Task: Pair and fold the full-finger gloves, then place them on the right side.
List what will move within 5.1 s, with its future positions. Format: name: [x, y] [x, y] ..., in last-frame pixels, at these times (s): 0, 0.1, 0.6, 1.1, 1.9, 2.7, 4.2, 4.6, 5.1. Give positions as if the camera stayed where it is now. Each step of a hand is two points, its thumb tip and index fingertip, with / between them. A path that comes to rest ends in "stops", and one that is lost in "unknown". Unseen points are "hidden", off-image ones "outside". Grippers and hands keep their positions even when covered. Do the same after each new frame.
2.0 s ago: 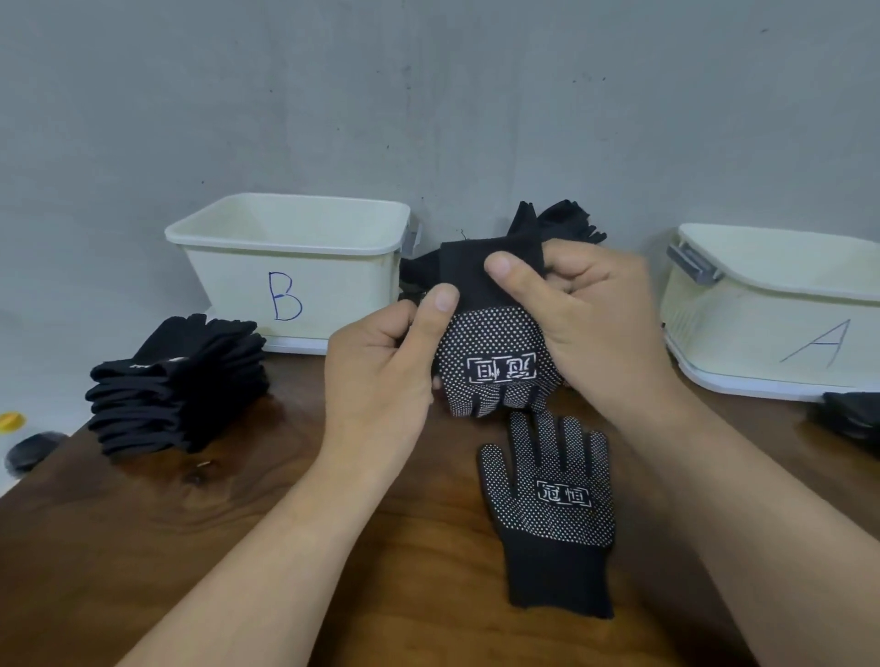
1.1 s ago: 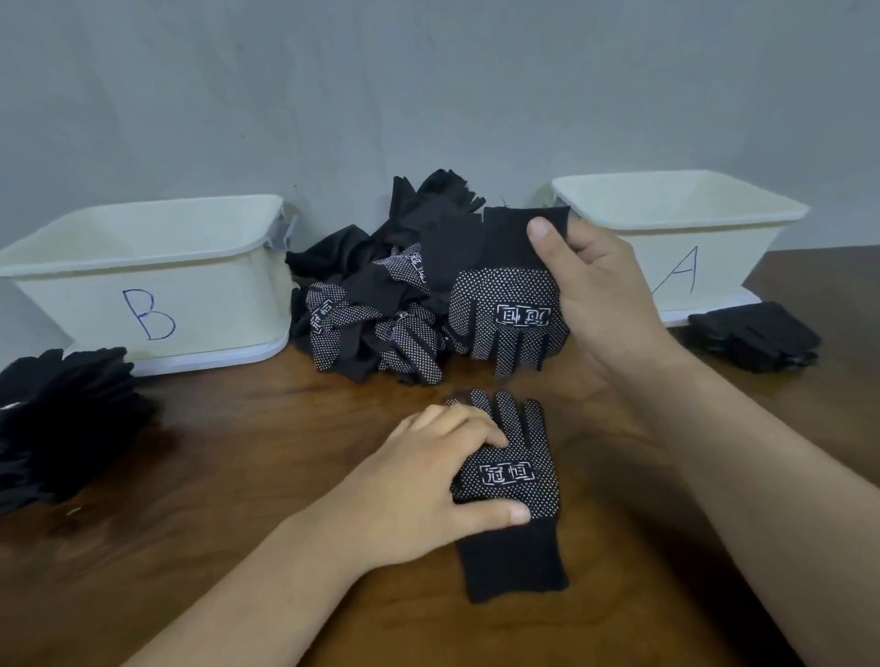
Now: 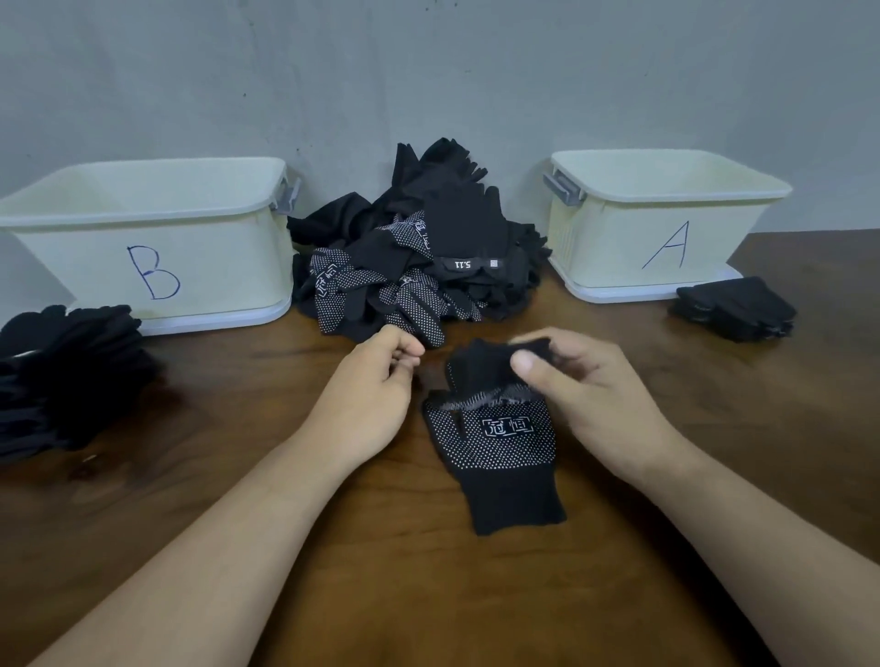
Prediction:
black dotted full-finger glove: [492, 374] [488, 395] [492, 418] [494, 404] [498, 438] [498, 441] [498, 446] [505, 447] [506, 449]
left hand: [404, 358]/[422, 354] [407, 361]/[425, 357] [419, 379]/[436, 368] [437, 460]/[465, 431] [441, 457]/[445, 454] [467, 444]/[452, 469] [469, 468]/[472, 467] [459, 498]/[486, 480] [457, 492]/[480, 474]
right hand: [518, 359]/[500, 357] [524, 421]/[514, 406] [500, 497]/[484, 472] [502, 434]/[529, 457] [509, 438]/[487, 443] [536, 451]/[539, 454] [504, 435]/[471, 377] [549, 462]/[534, 451] [547, 450]/[547, 455]

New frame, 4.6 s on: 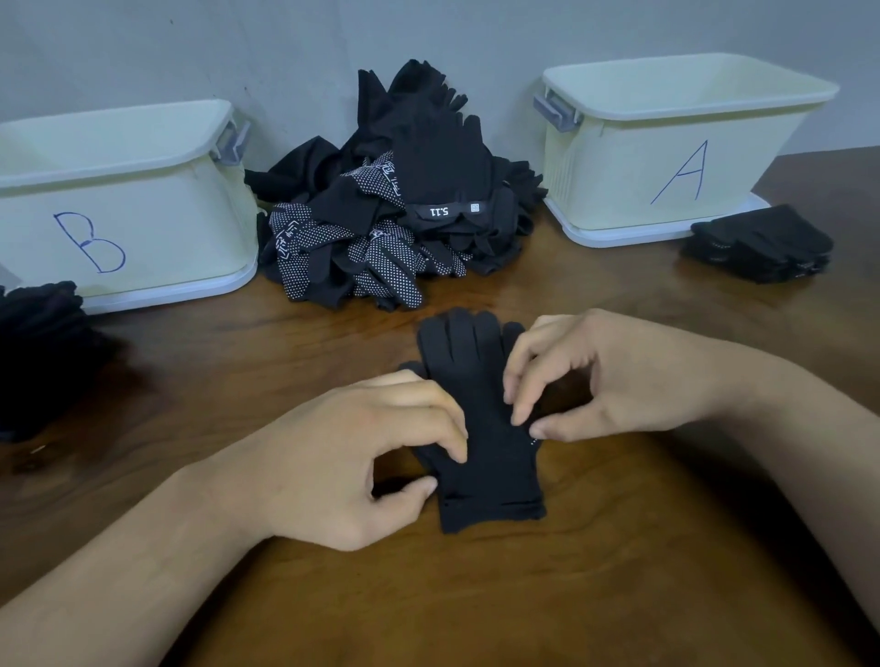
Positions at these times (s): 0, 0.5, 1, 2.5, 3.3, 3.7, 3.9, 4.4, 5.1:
black dotted full-finger glove: [484, 419] [485, 422] [485, 421] [479, 409] [480, 371] [478, 371] [485, 373] [480, 377] [519, 333]
black dotted full-finger glove: [487, 435] [487, 435] [486, 436] [481, 450] [479, 383] [477, 380] [487, 382] [481, 386] [511, 323]
left hand: [432, 479]/[461, 458] [430, 471]/[455, 451] [442, 460]/[445, 474] [471, 525]/[466, 455] [460, 380]/[464, 372] [458, 382]/[440, 336] [455, 377]/[477, 337] [454, 411]/[456, 385] [465, 274]/[478, 278]
right hand: [535, 434]/[516, 422] [533, 421]/[532, 426] [542, 429]/[551, 435] [505, 475]/[518, 471] [492, 375]/[550, 402] [490, 365]/[521, 376] [494, 364]/[519, 338] [477, 415]/[457, 371] [530, 284]/[514, 285]

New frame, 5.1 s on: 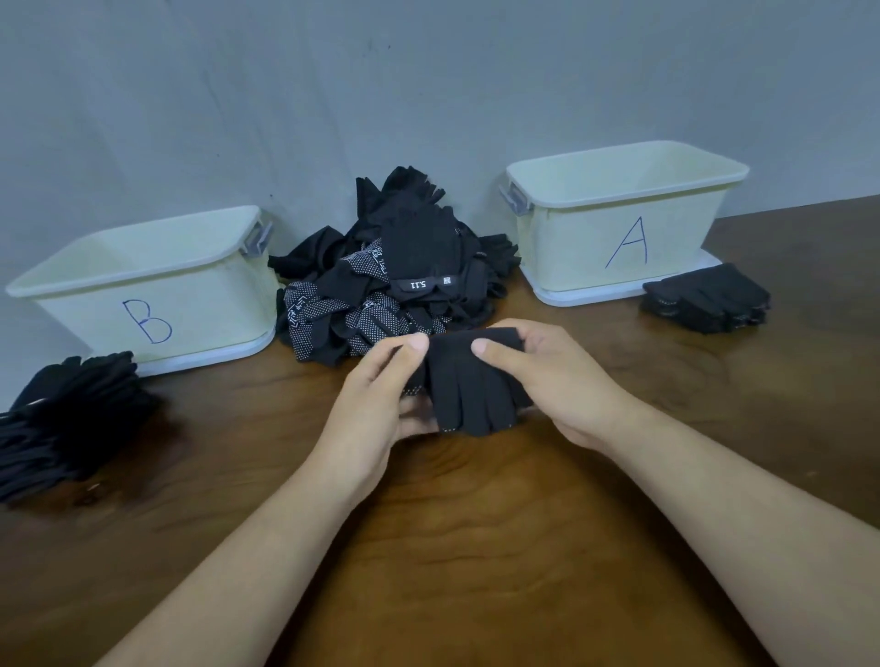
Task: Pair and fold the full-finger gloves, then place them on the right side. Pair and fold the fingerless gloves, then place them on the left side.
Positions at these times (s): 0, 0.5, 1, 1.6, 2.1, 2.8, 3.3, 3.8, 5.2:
black dotted full-finger glove: [470, 385] [465, 391] [575, 326] [722, 274] [718, 284] hidden hidden hidden hidden
black dotted full-finger glove: [470, 377] [465, 382] [567, 323] [712, 272] [710, 282] [682, 288] [704, 281] stops
black fingerless glove: [418, 250] [418, 250] [418, 250] [418, 250] [418, 250] [418, 250] [418, 250] [418, 250] [434, 416]
left hand: [421, 339]/[437, 341] [412, 365]/[440, 348] [545, 328]/[554, 293] [682, 250]/[699, 251] [675, 260]/[691, 274] [587, 308]/[604, 317] [364, 361]/[387, 363] [369, 364]/[374, 338] [403, 403]/[405, 374]
right hand: [478, 345]/[466, 346] [463, 375]/[465, 309] [586, 306]/[582, 279] [754, 257]/[754, 235] [746, 261]/[742, 248] [685, 275]/[674, 272] [486, 328]/[475, 309] [445, 285]/[447, 265] [481, 338]/[471, 328]

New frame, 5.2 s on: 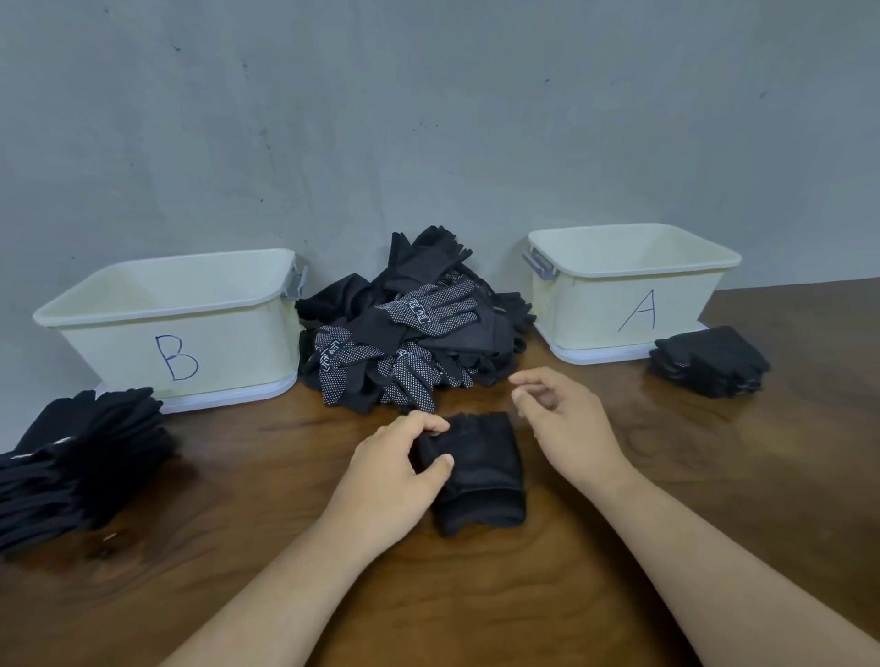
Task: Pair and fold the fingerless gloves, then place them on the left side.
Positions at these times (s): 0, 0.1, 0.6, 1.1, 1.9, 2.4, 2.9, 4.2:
black fingerless glove: [478, 327] [478, 327] [485, 313] [517, 287] [463, 385] [469, 368] [465, 377] [458, 452]
left hand: [448, 454]/[450, 425] [444, 456]/[454, 428] [448, 451]/[455, 430] [441, 453]/[453, 432] [417, 394]/[426, 378] [418, 392]/[431, 368] [417, 402]/[429, 376] [406, 444]/[427, 407]
right hand: [519, 393]/[510, 383] [520, 375]/[515, 363] [502, 320]/[509, 323] [534, 271]/[541, 259] [487, 360]/[478, 340] [497, 343]/[493, 332] [494, 355]/[491, 344] [486, 480]/[458, 442]

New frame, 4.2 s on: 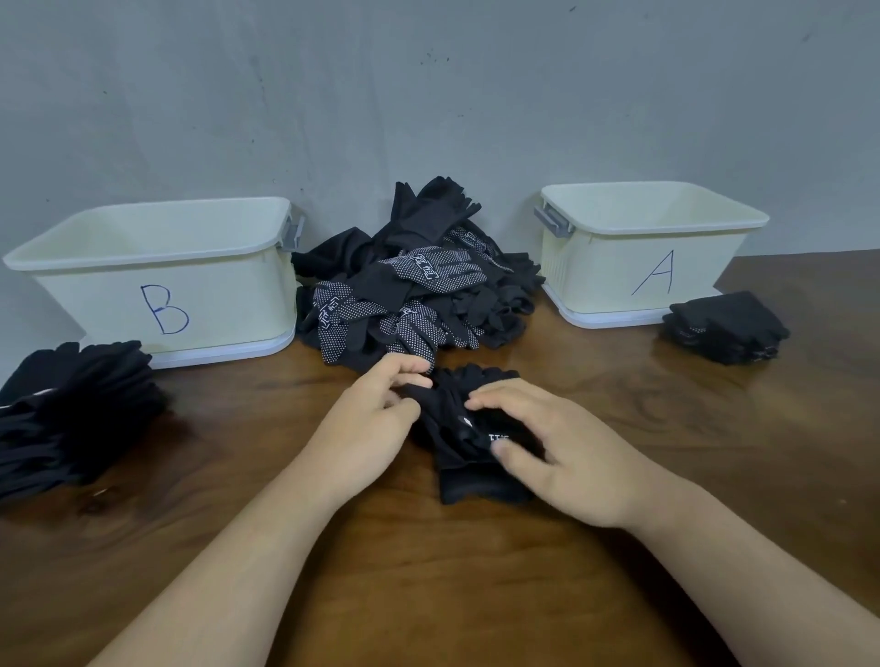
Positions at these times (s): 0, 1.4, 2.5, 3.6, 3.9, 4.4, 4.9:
black fingerless glove: [476, 461] [476, 461] [476, 461] [476, 461] [476, 461] [476, 461] [482, 405]
black fingerless glove: [467, 413] [477, 425] [484, 408] [489, 412] [489, 418] [495, 418] [491, 409]
left hand: [411, 403]/[434, 366] [391, 393]/[425, 370] [483, 450]/[474, 378] [477, 407]/[467, 447] [495, 450]/[466, 452] [498, 448]/[473, 371] [496, 445]/[465, 362]
right hand: [496, 441]/[467, 402] [529, 366]/[502, 384] [519, 449]/[493, 424] [516, 405]/[495, 418] [513, 445]/[499, 415] [515, 400]/[534, 392] [508, 383]/[490, 372]

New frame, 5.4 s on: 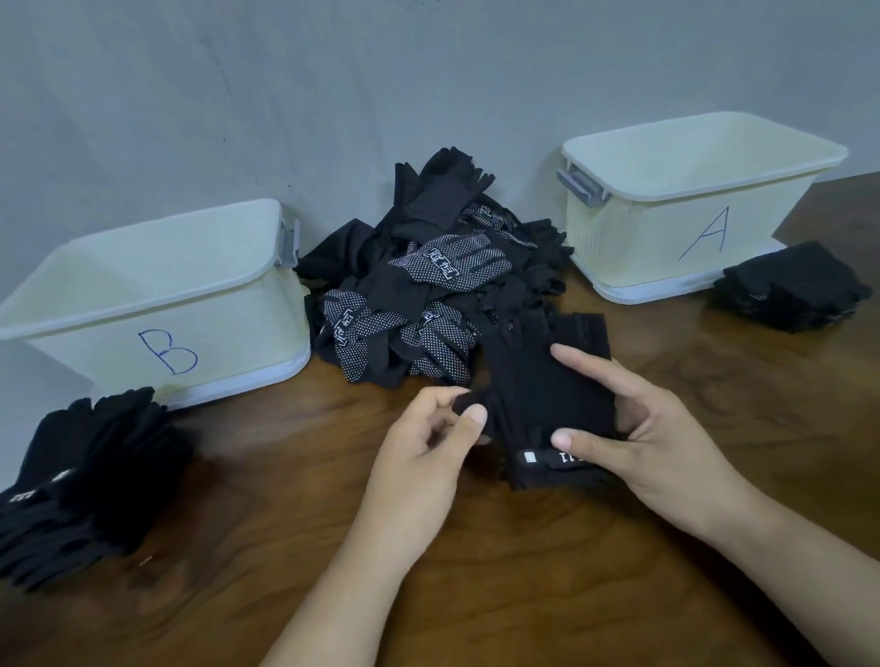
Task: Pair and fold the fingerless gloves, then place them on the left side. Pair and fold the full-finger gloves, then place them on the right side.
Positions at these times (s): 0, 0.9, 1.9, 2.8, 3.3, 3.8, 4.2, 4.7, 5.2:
black fingerless glove: [550, 404] [498, 506] outside outside hidden hidden hidden hidden hidden
black fingerless glove: [545, 396] [464, 422] [41, 417] [100, 419] [88, 424] [60, 434] stops
black dotted full-finger glove: [437, 265] [437, 265] [437, 265] [437, 265] [437, 265] [437, 265] [437, 265] [445, 264] [466, 427]
left hand: [475, 408]/[478, 393] [450, 494]/[405, 410] outside [4, 477]/[31, 425] outside [157, 454]/[182, 407] [397, 385]/[399, 353] [416, 270]/[410, 271] [443, 435]/[433, 438]
right hand: [559, 445]/[551, 358] [469, 498]/[464, 377] outside/[30, 383] [51, 452]/[98, 392] [43, 433]/[91, 428] [292, 408]/[280, 386] [516, 364]/[503, 340] [517, 381]/[498, 353] [525, 383]/[509, 380]

